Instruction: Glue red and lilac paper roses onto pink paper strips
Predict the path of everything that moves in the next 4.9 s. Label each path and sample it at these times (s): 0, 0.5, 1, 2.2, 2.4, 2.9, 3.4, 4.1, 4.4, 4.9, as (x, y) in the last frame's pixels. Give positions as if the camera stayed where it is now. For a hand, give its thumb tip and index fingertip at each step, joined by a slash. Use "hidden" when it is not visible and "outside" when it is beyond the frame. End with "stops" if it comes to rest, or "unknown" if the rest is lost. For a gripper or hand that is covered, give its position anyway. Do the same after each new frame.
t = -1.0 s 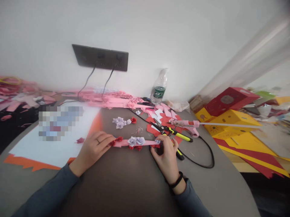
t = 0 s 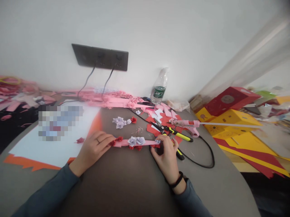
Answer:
pink paper strip decorated with roses: (129, 143) (129, 143) (129, 143) (128, 141) (128, 141) (123, 142) (119, 146) stops
left hand: (110, 141)/(116, 139) (110, 141)/(116, 139) (110, 141)/(116, 139) (108, 139)/(111, 133) (108, 139)/(109, 133) (103, 141)/(104, 131) (101, 143)/(101, 137) (100, 142)/(100, 137) (98, 140)/(98, 136) (97, 141)/(99, 138)
right hand: (155, 146)/(155, 141) (155, 146)/(155, 141) (154, 146)/(155, 141) (154, 144)/(157, 141) (152, 144)/(156, 139) (154, 147)/(155, 139) (153, 151)/(152, 143) (150, 149)/(145, 147) (153, 149)/(150, 141) (162, 144)/(160, 143)

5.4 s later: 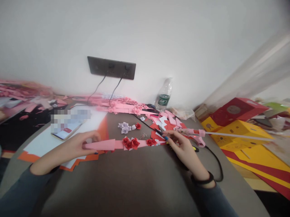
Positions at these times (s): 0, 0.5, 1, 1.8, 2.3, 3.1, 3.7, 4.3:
pink paper strip decorated with roses: (123, 144) (115, 146) (104, 132) (129, 140) (131, 148) (130, 156) (132, 155) (133, 154)
red paper rose: (138, 126) (138, 126) (138, 124) (145, 139) (143, 145) (141, 166) (129, 162) (129, 155)
left hand: (96, 148)/(97, 146) (89, 149)/(92, 149) (85, 139)/(89, 140) (129, 142)/(132, 141) (132, 145)/(135, 150) (123, 156)/(128, 153) (126, 165)/(130, 160) (127, 156)/(129, 152)
right hand: (166, 137)/(163, 134) (142, 125)/(138, 126) (140, 125)/(139, 126) (152, 140)/(150, 141) (145, 146)/(146, 147) (146, 166)/(146, 170) (134, 164)/(130, 169) (160, 160)/(158, 161)

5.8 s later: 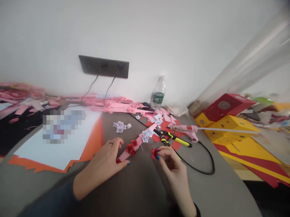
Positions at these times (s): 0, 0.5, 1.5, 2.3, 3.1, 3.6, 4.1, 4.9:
pink paper strip decorated with roses: (127, 153) (125, 147) (119, 146) (130, 162) (130, 164) (110, 147) (90, 130) (123, 123)
red paper rose: (155, 154) (164, 155) (171, 152) (168, 139) (168, 140) (166, 139) (121, 118) (121, 118)
left hand: (124, 159)/(123, 148) (114, 151)/(118, 152) (112, 148)/(118, 154) (112, 173)/(112, 192) (114, 174)/(112, 187) unknown
right hand: (159, 156)/(158, 157) (168, 156)/(168, 156) (175, 153)/(174, 153) (171, 139)/(170, 141) (172, 142)/(170, 141) (171, 141)/(170, 140) (145, 121)/(141, 118) (187, 135)/(187, 132)

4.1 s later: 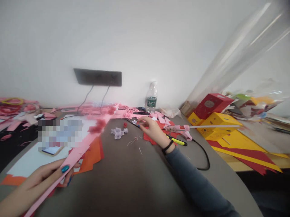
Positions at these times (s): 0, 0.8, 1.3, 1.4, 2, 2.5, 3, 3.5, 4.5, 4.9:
pink paper strip decorated with roses: (89, 139) (120, 129) (128, 119) (132, 120) (140, 139) (139, 140) (138, 140) (138, 140) (139, 139) (141, 141)
pink hot glue gun: (179, 129) (180, 129) (221, 129) (209, 136) (167, 149) (161, 149) (159, 148) (158, 148) (177, 135) (190, 127)
left hand: (65, 164)/(72, 169) (113, 149)/(120, 147) (128, 138)/(133, 135) (132, 138)/(137, 138) (135, 150)/(136, 150) (134, 163)/(134, 149) (127, 167)/(132, 152) (126, 165)/(132, 153) (125, 164)/(133, 152) (112, 140)/(116, 140)
right hand: (141, 126)/(138, 123) (182, 134)/(181, 132) (209, 135)/(214, 153) (203, 143)/(205, 161) (165, 156)/(168, 170) (159, 156)/(164, 173) (157, 155)/(164, 175) (156, 155)/(164, 175) (174, 141)/(179, 154) (185, 131)/(185, 139)

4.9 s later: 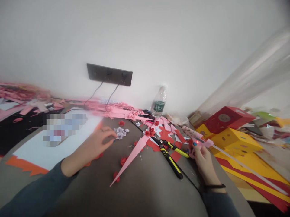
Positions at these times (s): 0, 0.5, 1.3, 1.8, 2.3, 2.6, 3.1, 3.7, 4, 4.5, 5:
pink hot glue gun: (198, 139) (198, 139) (199, 139) (200, 139) (199, 139) (199, 139) (199, 138) (199, 139) (199, 139) (205, 140) (171, 150)
lilac paper rose: (120, 135) (121, 133) (142, 141) (142, 145) stops
left hand: (113, 139)/(117, 140) (119, 135)/(120, 138) (139, 142)/(145, 145) (138, 144)/(144, 149) (140, 145)/(143, 148) (140, 144)/(144, 148) (140, 145)/(143, 149) (140, 145)/(143, 148) (140, 145)/(142, 148) (140, 145)/(142, 148) (140, 145)/(143, 145)
right hand: (192, 142)/(190, 151) (192, 143)/(191, 152) (194, 142)/(192, 151) (194, 142)/(191, 151) (193, 142)/(192, 151) (193, 142)/(191, 151) (193, 143)/(191, 151) (193, 143)/(191, 151) (193, 143)/(191, 151) (200, 143)/(196, 154) (169, 154)/(172, 176)

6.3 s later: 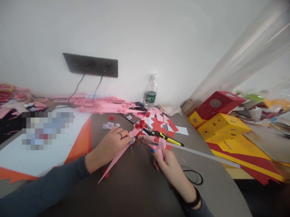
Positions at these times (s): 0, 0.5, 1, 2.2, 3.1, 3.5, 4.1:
pink hot glue gun: (153, 143) (151, 145) (189, 130) (180, 132) stops
lilac paper rose: (111, 125) (111, 125) (111, 125) (111, 125) (115, 126) (129, 113) (141, 134)
right hand: (150, 148)/(158, 167) (151, 151)/(159, 164) (183, 136)/(183, 148) (193, 144)/(197, 144) (119, 126)/(116, 126) (133, 114)/(126, 112) (141, 135)/(143, 135)

